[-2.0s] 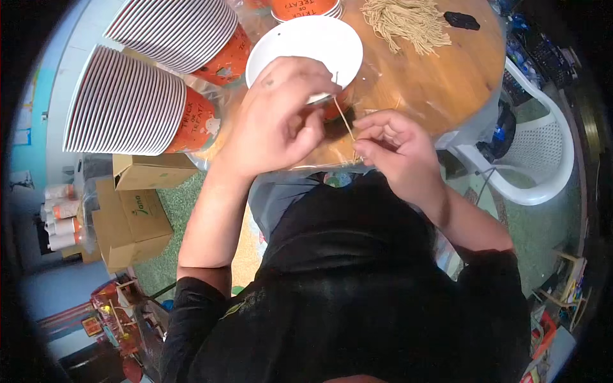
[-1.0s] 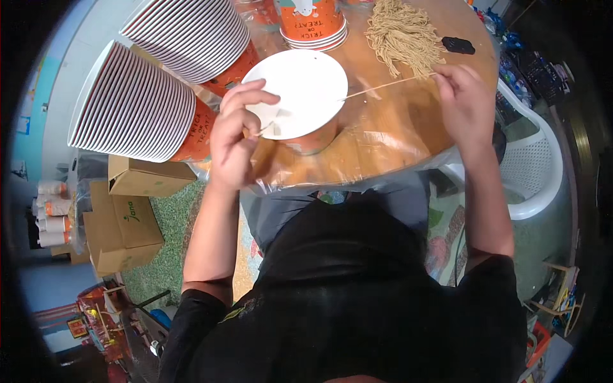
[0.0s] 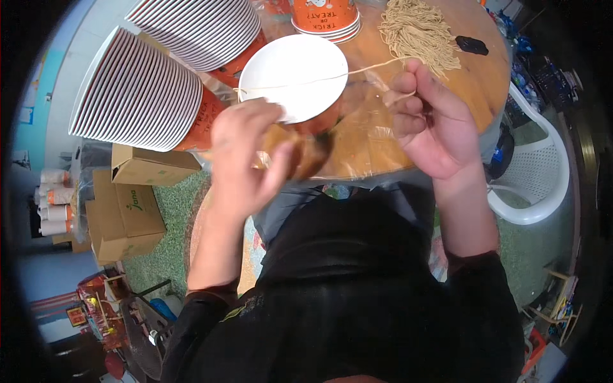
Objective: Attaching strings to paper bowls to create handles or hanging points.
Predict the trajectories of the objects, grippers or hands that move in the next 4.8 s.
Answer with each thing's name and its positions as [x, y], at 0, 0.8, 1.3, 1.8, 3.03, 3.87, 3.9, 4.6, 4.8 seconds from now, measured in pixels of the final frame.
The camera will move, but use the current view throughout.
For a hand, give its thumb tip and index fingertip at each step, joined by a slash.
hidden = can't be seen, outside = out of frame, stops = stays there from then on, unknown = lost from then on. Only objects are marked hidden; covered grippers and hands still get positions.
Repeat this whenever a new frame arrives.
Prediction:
orange Halloween paper bowl: [294, 81] [294, 81] [294, 81] [294, 81] [294, 81] [307, 81] stops
beige string: [354, 72] [340, 79] [349, 83] [342, 108] [314, 120] [350, 108] stops
left hand: [285, 139]/[280, 113] outside outside [358, 167]/[357, 135] [341, 168]/[337, 162] [331, 118]/[338, 113] [333, 117]/[340, 112] [332, 119]/[338, 113] [332, 118]/[334, 116]
right hand: [428, 68]/[408, 60] [426, 79]/[408, 69] [418, 95]/[402, 85] [398, 127]/[375, 118] [345, 168]/[348, 156] [350, 133]/[357, 130] [349, 133]/[357, 131] [343, 127]/[351, 123] [340, 130]/[351, 123]

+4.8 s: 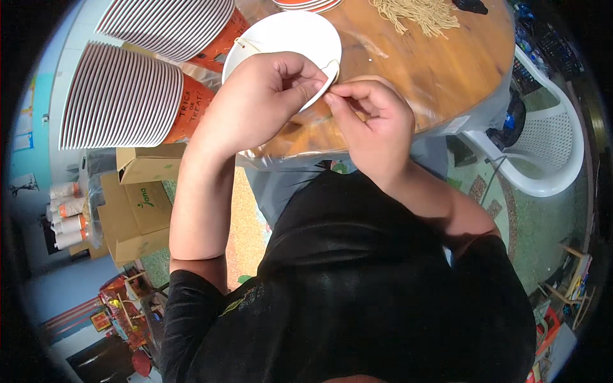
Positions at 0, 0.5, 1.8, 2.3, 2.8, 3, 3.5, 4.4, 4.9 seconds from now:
orange Halloween paper bowl: [287, 50] [288, 47] [290, 41] [294, 48] [295, 41] [293, 40] [290, 37] [303, 50] [318, 48]
beige string: [336, 69] [337, 59] [335, 70] [328, 69] [340, 73] [340, 76] [336, 69] [343, 82] [325, 56]
left hand: [318, 86]/[322, 84] [319, 77]/[318, 74] [330, 65]/[321, 67] [335, 71]/[334, 51] [330, 82]/[342, 66] [334, 80]/[332, 71] [330, 63]/[332, 71] [329, 65]/[322, 43] [319, 41]/[303, 0]
right hand: [328, 98]/[340, 89] [344, 81]/[336, 81] [344, 77]/[341, 60] [340, 73]/[337, 74] [349, 72]/[341, 74] [341, 81]/[340, 76] [352, 72]/[361, 67] [364, 90]/[360, 95] [343, 75]/[344, 62]

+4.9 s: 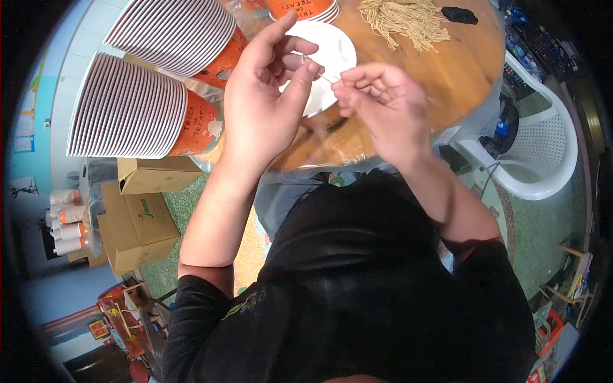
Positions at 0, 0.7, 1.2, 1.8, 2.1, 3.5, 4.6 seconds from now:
orange Halloween paper bowl: [314, 69] [310, 65] [312, 77] [303, 74] [303, 77] [294, 76] [286, 72]
beige string: [321, 76] [347, 77] [349, 68] [361, 75] [357, 84] [355, 86] [344, 104]
left hand: [315, 62]/[300, 23] [327, 69]/[350, 48] [339, 68]/[334, 44] [343, 89]/[338, 72] [344, 91]/[335, 77] [350, 88]/[347, 91] [335, 89]/[326, 89]
right hand: [337, 93]/[338, 81] [338, 81]/[332, 79] [344, 82]/[338, 84] [362, 79]/[347, 81] [356, 95]/[351, 91] [360, 91]/[364, 87] [359, 107]/[379, 115]

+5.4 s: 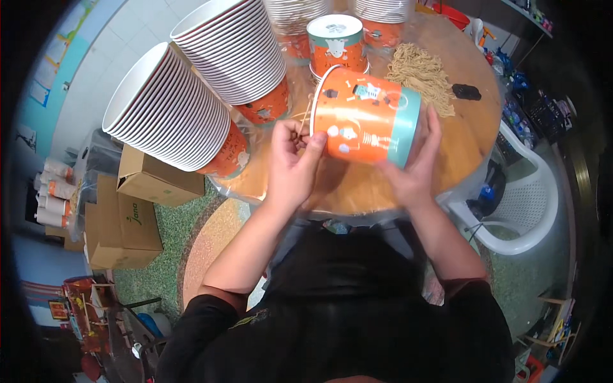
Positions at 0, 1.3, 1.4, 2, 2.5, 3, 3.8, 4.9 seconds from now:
orange Halloween paper bowl: [364, 117] [337, 17] [336, 14] [308, 8] [329, 19] [339, 35] [343, 55] [343, 55]
orange Halloween paper bowl: [213, 14] [213, 14] [213, 14] [213, 14] [213, 14] [213, 14] [205, 16] [340, 55]
left hand: [320, 134]/[306, 132] [341, 148]/[338, 141] [342, 147]/[339, 141] [343, 148]/[339, 141] [342, 146]/[338, 141] [341, 146]/[338, 142] [343, 148]/[340, 143] [347, 164]/[343, 157]
right hand: [371, 159]/[430, 104] outside outside outside outside [327, 22]/[348, 16] [220, 16]/[232, 9] [368, 92]/[376, 84]

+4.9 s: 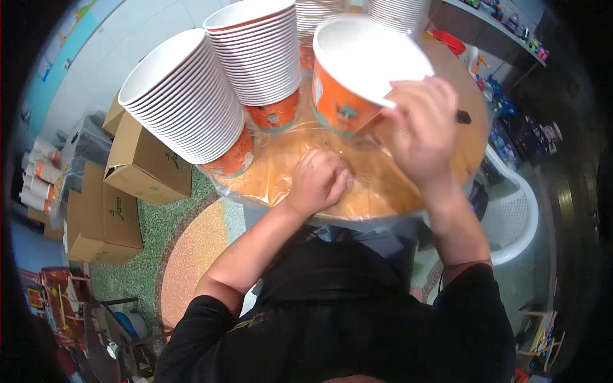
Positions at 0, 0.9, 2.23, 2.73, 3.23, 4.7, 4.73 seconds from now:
orange Halloween paper bowl: [364, 73] [333, 134] [335, 136] [336, 134] [324, 131] stops
beige string: hidden hidden [396, 133] [388, 148] [375, 157] [346, 172] [346, 171]
left hand: [347, 172]/[344, 165] [324, 172]/[333, 162] [336, 206]/[345, 198] [338, 186]/[339, 166] [296, 163]/[313, 156] [327, 175]/[331, 160] [329, 175]/[331, 159]
right hand: [384, 107]/[392, 102] [401, 129]/[407, 130] [402, 133]/[403, 129] [394, 146]/[396, 144] [379, 160]/[381, 158] [348, 176]/[353, 172] [349, 175]/[353, 171]

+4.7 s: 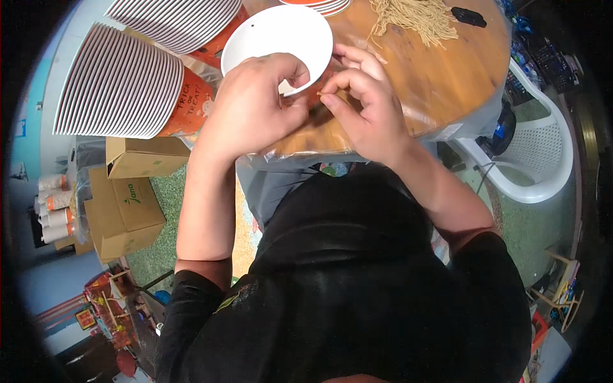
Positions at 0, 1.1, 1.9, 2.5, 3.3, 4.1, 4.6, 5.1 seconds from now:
orange Halloween paper bowl: [279, 48] [292, 46] [285, 54] [285, 54] [292, 44] [294, 45] [300, 41] [286, 41]
beige string: [321, 94] [371, 70] [368, 82] [373, 85] [366, 81] [379, 78] [320, 78] [325, 74]
left hand: [297, 104]/[296, 83] [311, 97]/[315, 66] [317, 144]/[319, 139] [313, 139]/[312, 137] [310, 74]/[315, 68] [309, 79]/[319, 74] [307, 65]/[304, 60] [320, 76]/[310, 78]
right hand: [325, 98]/[330, 92] [336, 103]/[337, 99] [330, 138]/[326, 131] [324, 149]/[329, 143] [327, 94]/[328, 95] [320, 90]/[321, 90] [318, 86]/[318, 88] [320, 81]/[319, 84]

